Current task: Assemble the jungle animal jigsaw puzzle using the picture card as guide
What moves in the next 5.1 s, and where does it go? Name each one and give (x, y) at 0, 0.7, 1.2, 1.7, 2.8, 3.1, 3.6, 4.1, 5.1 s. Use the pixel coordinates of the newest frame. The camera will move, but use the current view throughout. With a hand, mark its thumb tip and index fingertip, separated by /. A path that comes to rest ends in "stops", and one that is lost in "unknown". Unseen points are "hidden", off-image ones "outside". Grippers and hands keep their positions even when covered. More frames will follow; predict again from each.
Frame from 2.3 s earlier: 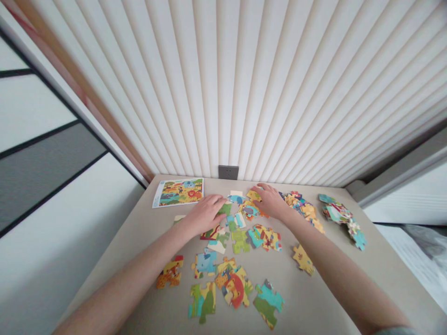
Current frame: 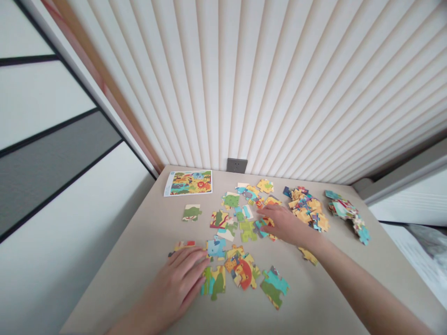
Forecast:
tree trunk and rock puzzle piece: (233, 265) hidden hidden (235, 273) (216, 290) (208, 287) (209, 284) (208, 253) (189, 229)
red lion mane puzzle piece: (244, 273) (244, 273) (244, 273) (244, 273) (252, 281) (275, 247) (267, 249) stops
teal, green and orange puzzle piece: (262, 227) (283, 214) (265, 261) stops
left hand: (200, 276)/(212, 263) (243, 290)/(244, 258) (236, 280)/(242, 259) (236, 284)/(243, 265) (213, 305)/(214, 278) (200, 302)/(202, 276) (201, 297)/(199, 274) (188, 273)/(188, 246) (183, 221)/(192, 209)
right hand: (262, 227)/(256, 214) (281, 225)/(282, 206) (273, 243)/(273, 225) (277, 215)/(282, 200) (257, 292)/(251, 263) (278, 256)/(277, 233) (246, 281)/(238, 264) (209, 244)/(200, 238) (196, 221)/(196, 215)

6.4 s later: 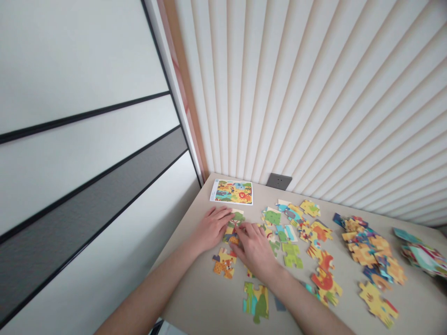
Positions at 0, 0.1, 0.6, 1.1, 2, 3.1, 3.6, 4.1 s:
green treetop corner puzzle piece: (238, 217) (238, 217) (238, 217) (238, 219) (237, 220) (231, 223) (230, 222) (227, 225)
orange leopard puzzle piece: (225, 263) (225, 263) (225, 263) (225, 263) (225, 263) (227, 268) (229, 269) (235, 249)
tree trunk and rock puzzle piece: (230, 234) (230, 234) (230, 233) (230, 236) (230, 238) (224, 240) (224, 239) (221, 243)
left hand: (226, 224)/(236, 216) (227, 224)/(236, 217) (228, 225)/(236, 217) (228, 226)/(236, 218) (215, 247)/(226, 234) (222, 231)/(233, 221) (222, 233)/(231, 223) (220, 237)/(227, 227)
right hand: (234, 244)/(234, 229) (234, 243)/(234, 229) (239, 238)/(234, 229) (240, 239)/(235, 230) (241, 293)/(233, 283) (238, 286)/(230, 263) (242, 283)/(234, 264) (247, 259)/(238, 250)

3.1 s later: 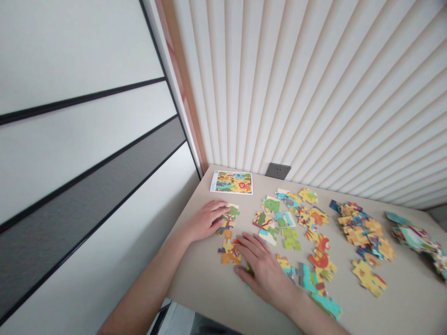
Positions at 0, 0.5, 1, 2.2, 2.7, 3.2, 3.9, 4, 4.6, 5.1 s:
green treetop corner puzzle piece: (233, 211) (232, 211) (228, 214) (228, 214) (238, 227) (243, 237) (240, 248) (241, 251) (242, 254) (254, 260)
orange leopard puzzle piece: (230, 252) (232, 253) (237, 235) (236, 235) (248, 254) (257, 267) (252, 284) (252, 288) (256, 294) (272, 302)
tree trunk and rock puzzle piece: (226, 227) (226, 227) (223, 230) (221, 228) (233, 246) (239, 257) (235, 272) (234, 275) (236, 281) (251, 287)
yellow, blue and grey puzzle piece: (287, 268) (287, 268) (287, 268) (287, 268) (287, 268) (287, 268) (287, 268) (360, 306) hidden hidden
red lion mane puzzle piece: (321, 262) (321, 262) (321, 262) (321, 262) (321, 262) (321, 262) (321, 262) (323, 253) hidden hidden
green and turquoise puzzle piece: (326, 306) (326, 306) (326, 306) (326, 306) (326, 306) (326, 306) (325, 305) (319, 278) hidden hidden
green foliage puzzle piece: (257, 278) (257, 278) (257, 278) (257, 278) (257, 278) (257, 278) (257, 278) (288, 278) (268, 260) (258, 239)
blue elephant puzzle piece: (261, 248) (261, 248) (261, 248) (261, 248) (261, 248) (261, 248) (261, 248) (261, 248) (277, 243) (256, 221)
left hand: (223, 219)/(234, 210) (223, 221)/(232, 211) (222, 225)/(228, 215) (227, 230)/(233, 210) (238, 250)/(241, 219) (223, 260)/(238, 241) (219, 273)/(235, 253) (218, 276)/(234, 257) (222, 288)/(236, 263) (236, 297)/(253, 275)
right hand: (241, 268)/(232, 247) (245, 265)/(236, 248) (248, 244)/(240, 236) (256, 292)/(247, 261) (274, 286)/(264, 259) (300, 303)/(288, 280) (311, 306)/(312, 271) (302, 295)/(304, 261) (273, 252)/(273, 226) (262, 231)/(257, 217)

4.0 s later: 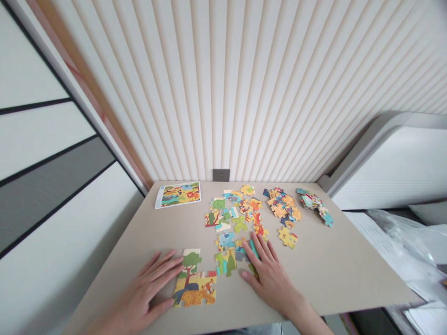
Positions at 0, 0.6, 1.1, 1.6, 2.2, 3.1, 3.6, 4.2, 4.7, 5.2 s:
green treetop corner puzzle piece: (192, 258) (192, 260) (204, 261) (227, 242) (229, 232) (229, 232) (229, 232) (229, 232) (219, 234) (218, 226)
orange leopard puzzle piece: (205, 288) (207, 291) (221, 290) (244, 263) (245, 252) (245, 252) (245, 252) (245, 252) (231, 254) (233, 237)
tree trunk and rock puzzle piece: (186, 285) (187, 289) (201, 288) (227, 261) (229, 251) (229, 251) (229, 251) (229, 251) (222, 253) (220, 241)
yellow, blue and grey puzzle piece: (242, 249) hidden hidden hidden (215, 210) stops
green and turquoise puzzle piece: (254, 251) hidden hidden (232, 215) stops
green foliage puzzle piece: (226, 262) (215, 255) (209, 240) (205, 231) (205, 231) (205, 231) (205, 231) (205, 231) (205, 230) (201, 231)
blue elephant puzzle piece: (226, 240) (210, 234) (199, 223) (197, 216) (197, 216) (199, 216) (198, 216) (195, 216) (195, 212) hidden
left hand: (169, 294)/(184, 266) (173, 304)/(186, 271) (188, 305)/(202, 275) (220, 275)/(226, 251) (214, 245)/(221, 226) (201, 223)/(203, 208) (197, 222)/(201, 210) (189, 221)/(192, 216) (204, 234)/(210, 218) (222, 221)/(222, 204)
right hand: (246, 272)/(243, 243) (221, 246)/(218, 223) (210, 231)/(206, 220) (235, 214)/(230, 205) (248, 226)/(241, 216) (252, 221)/(250, 210) (249, 226)/(245, 223) (254, 231)/(249, 233) (235, 244)/(228, 229) (237, 204)/(239, 193)

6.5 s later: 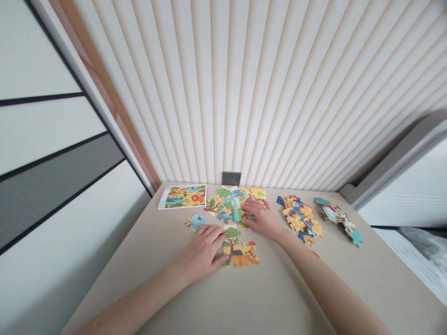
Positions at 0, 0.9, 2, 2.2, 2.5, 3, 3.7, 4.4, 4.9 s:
teal, green and orange puzzle piece: hidden (257, 229) (255, 223) (261, 219) (259, 226) (256, 231) (256, 226) (256, 219) (256, 219)
left hand: (229, 257)/(231, 238) (217, 253)/(222, 238) (204, 230)/(209, 226) (205, 233)/(210, 229) (206, 236)/(211, 232) (194, 224)/(199, 219) (196, 228)/(201, 222) (197, 227)/(202, 221) (213, 250)/(218, 248)
right hand: (244, 222)/(241, 210) (258, 234)/(259, 220) (256, 229)/(258, 216) (261, 224)/(263, 213) (262, 233)/(262, 217) (259, 238)/(256, 222) (257, 234)/(256, 221) (256, 225)/(256, 216) (221, 222)/(225, 215)

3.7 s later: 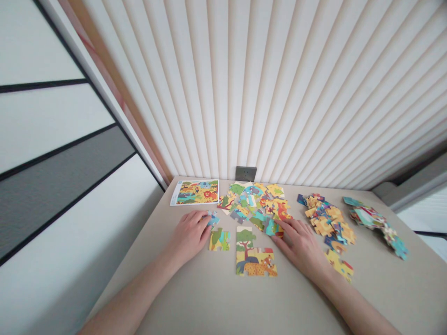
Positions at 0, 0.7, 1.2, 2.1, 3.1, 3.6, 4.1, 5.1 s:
yellow, blue and grey puzzle piece: (240, 213) (240, 213) (238, 215) (246, 240) (251, 294) stops
left hand: (209, 226)/(214, 220) (211, 226)/(215, 219) (228, 252)/(233, 250) (231, 277)/(240, 274) (230, 284)/(242, 280) (229, 285)/(240, 282) (231, 289)/(240, 282) (235, 273)/(243, 238)
right hand: (276, 237)/(275, 222) (275, 226)/(274, 216) (236, 221)/(240, 213) (253, 251)/(254, 216) (261, 312)/(250, 284) (257, 313)/(246, 294) (259, 316)/(248, 295) (277, 274)/(269, 252)

